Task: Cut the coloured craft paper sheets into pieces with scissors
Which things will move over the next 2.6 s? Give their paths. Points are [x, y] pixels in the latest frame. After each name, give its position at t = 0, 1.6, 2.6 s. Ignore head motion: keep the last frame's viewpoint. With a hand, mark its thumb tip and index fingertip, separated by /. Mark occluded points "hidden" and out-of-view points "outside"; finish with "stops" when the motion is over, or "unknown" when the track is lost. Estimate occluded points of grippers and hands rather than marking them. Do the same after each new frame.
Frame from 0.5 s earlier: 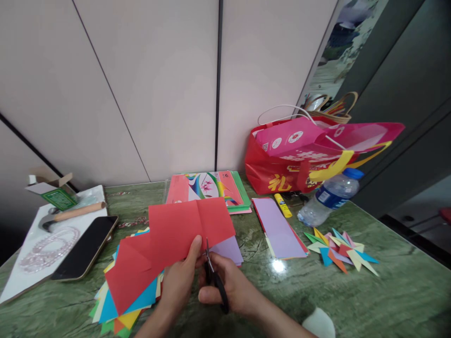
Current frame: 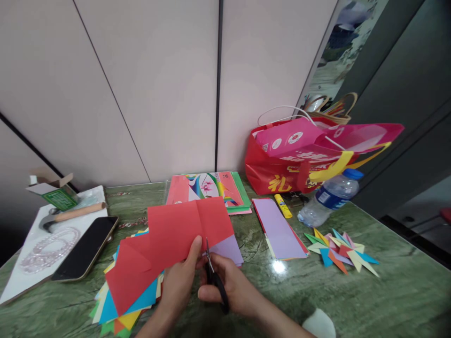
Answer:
right hand: [199, 307]/[198, 272] [196, 293]/[199, 274] [199, 283]/[202, 272]

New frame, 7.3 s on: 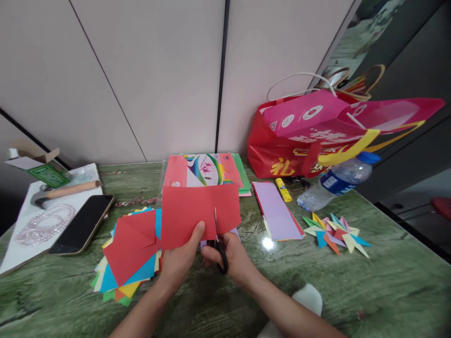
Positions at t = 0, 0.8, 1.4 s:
right hand: [199, 251]/[204, 251] [201, 246]/[206, 254] [207, 247]/[210, 238]

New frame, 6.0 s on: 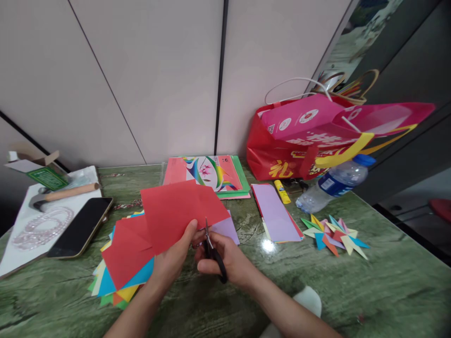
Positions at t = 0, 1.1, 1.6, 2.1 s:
right hand: [199, 275]/[195, 246] [197, 263]/[198, 250] stops

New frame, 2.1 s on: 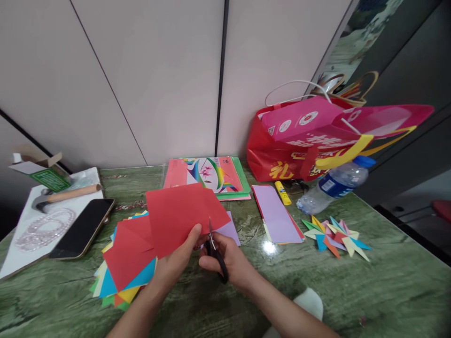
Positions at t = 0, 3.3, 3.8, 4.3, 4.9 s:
red paper sheet: [187, 217] [196, 215] [197, 215] [198, 214] [204, 213]
left hand: [194, 226]/[190, 222] [200, 228]/[192, 213] unknown
right hand: [198, 265]/[198, 249] [202, 253]/[206, 248] stops

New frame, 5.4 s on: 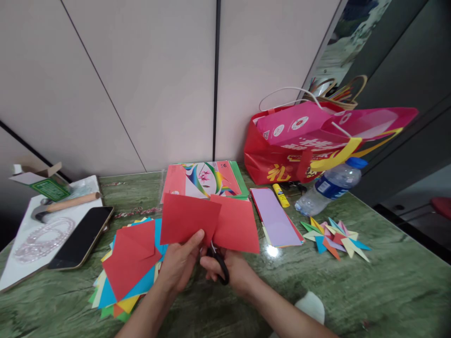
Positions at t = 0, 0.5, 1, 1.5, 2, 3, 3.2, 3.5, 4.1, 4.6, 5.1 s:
black-handled scissors: [218, 261] [213, 254] [215, 246] [216, 243] [219, 239] [242, 227] [241, 229] [232, 237] [228, 236] [245, 222] [246, 223]
red paper sheet: [206, 223] [159, 236] [133, 244] [129, 243] stops
lilac paper sheet: [229, 236] [229, 236] [229, 236] [229, 236] [213, 235] [208, 229] [207, 230] [205, 244] [205, 258] [210, 230] [207, 223]
right hand: [200, 259]/[204, 258] [202, 264]/[204, 249] [221, 253]/[210, 245] [220, 251]/[212, 241] [219, 244]/[215, 240] [229, 222]/[238, 221] [226, 225]/[235, 222] [217, 235]/[224, 230] [213, 238]/[218, 231] [234, 217]/[238, 216] [234, 217]/[240, 216]

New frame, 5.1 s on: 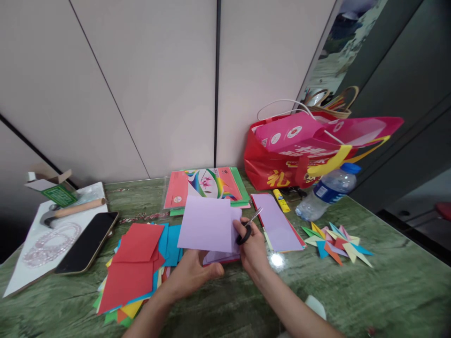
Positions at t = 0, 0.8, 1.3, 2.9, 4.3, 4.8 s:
black-handled scissors: [247, 227] [249, 226] [223, 252] [215, 263] stops
lilac paper sheet: [210, 225] [202, 222] [185, 213] [187, 225] stops
left hand: [224, 264]/[230, 233] [196, 225]/[195, 219] [186, 221]/[186, 212] [200, 235]/[204, 244] stops
right hand: [236, 221]/[241, 220] [238, 220]/[243, 218] [206, 262]/[214, 243] [201, 279]/[201, 262] [200, 276]/[204, 264] [199, 276]/[204, 265]

